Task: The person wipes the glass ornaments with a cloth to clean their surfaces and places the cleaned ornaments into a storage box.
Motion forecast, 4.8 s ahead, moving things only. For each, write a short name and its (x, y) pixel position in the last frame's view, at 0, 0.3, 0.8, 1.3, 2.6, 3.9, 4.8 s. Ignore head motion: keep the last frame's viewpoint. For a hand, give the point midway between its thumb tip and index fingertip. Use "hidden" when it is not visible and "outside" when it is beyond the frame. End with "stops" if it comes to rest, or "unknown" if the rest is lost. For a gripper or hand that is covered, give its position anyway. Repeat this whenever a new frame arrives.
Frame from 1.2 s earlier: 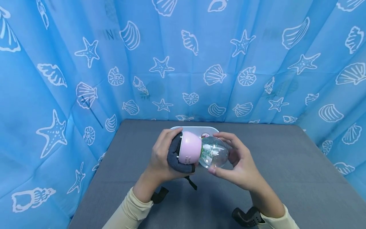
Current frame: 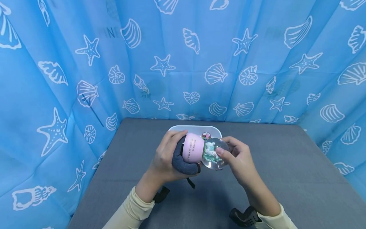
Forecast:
large snow globe with pink base: (205, 151) (209, 149) (218, 139) (203, 135) (184, 137) stops
dark gray cloth: (181, 162) (181, 159) (175, 150) (167, 145) (163, 142) (174, 149) hidden
left hand: (197, 150) (195, 148) (190, 143) (183, 138) (175, 137) (186, 147) unknown
right hand: (220, 147) (225, 144) (230, 136) (212, 131) (185, 131) (204, 131) unknown

